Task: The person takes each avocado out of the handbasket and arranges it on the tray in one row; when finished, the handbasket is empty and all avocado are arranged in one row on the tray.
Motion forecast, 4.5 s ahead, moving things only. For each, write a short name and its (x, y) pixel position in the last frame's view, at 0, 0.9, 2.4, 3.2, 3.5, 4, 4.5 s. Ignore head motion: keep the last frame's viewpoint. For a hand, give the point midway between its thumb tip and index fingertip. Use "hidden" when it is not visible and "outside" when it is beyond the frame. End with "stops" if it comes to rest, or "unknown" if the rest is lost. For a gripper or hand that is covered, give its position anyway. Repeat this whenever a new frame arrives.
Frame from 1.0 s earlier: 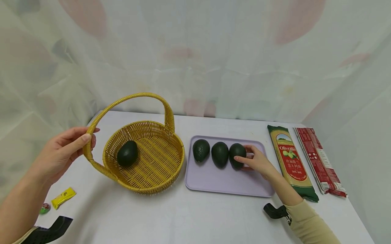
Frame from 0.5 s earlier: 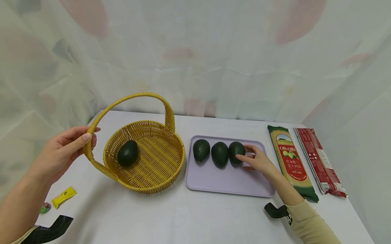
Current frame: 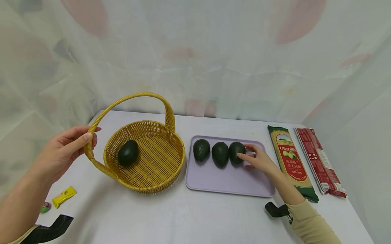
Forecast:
right hand: (238, 151) (235, 142) (182, 139) (154, 140) (143, 137) (128, 139) (126, 144)

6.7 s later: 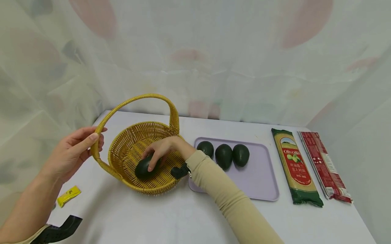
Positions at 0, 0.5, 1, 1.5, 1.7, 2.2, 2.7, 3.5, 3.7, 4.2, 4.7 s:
dark green avocado: (147, 167) (149, 164) (159, 161) (173, 156) (181, 154) (198, 154) (213, 157) (231, 162) (236, 162) (254, 156) (263, 155)
right hand: (140, 165) (142, 163) (152, 160) (167, 154) (175, 153) (193, 153) (208, 155) (228, 160) (233, 160) (253, 153) (261, 152)

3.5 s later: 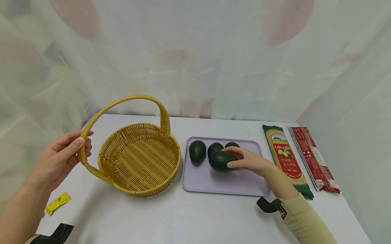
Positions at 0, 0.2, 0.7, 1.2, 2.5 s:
dark green avocado: (223, 161) (228, 160) (245, 154) (254, 152) (247, 156)
right hand: (220, 159) (226, 158) (244, 151) (253, 149) (249, 152)

